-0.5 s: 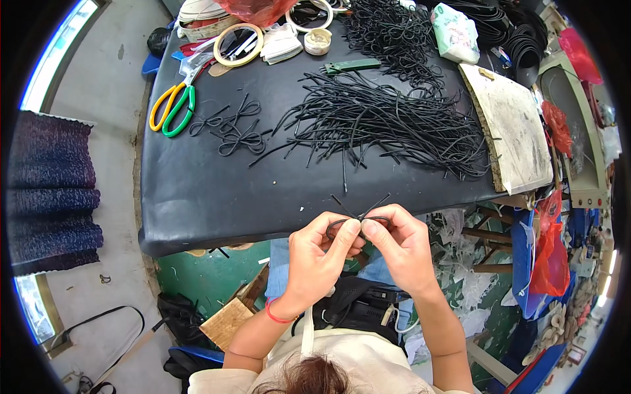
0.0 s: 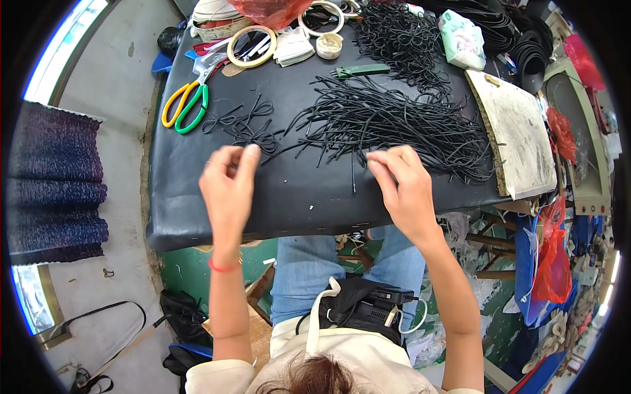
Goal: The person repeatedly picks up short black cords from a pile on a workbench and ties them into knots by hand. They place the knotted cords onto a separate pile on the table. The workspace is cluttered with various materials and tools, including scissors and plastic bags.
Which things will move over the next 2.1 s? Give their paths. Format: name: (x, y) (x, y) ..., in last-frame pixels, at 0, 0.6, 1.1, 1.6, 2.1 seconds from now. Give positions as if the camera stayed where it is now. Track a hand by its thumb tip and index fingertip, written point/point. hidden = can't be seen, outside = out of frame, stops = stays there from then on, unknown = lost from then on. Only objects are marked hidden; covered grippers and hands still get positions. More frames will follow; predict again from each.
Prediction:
short black cord: hidden hidden (371, 161) (357, 182) (339, 185)
left hand: (254, 153)/(247, 157) (349, 138)/(344, 114) (350, 193)/(357, 192) (356, 193)/(358, 177) (325, 171)/(336, 170)
right hand: (370, 169)/(372, 160) (392, 128)/(390, 116) (407, 156)/(414, 151) (371, 189)/(372, 179) (378, 208)/(376, 195)

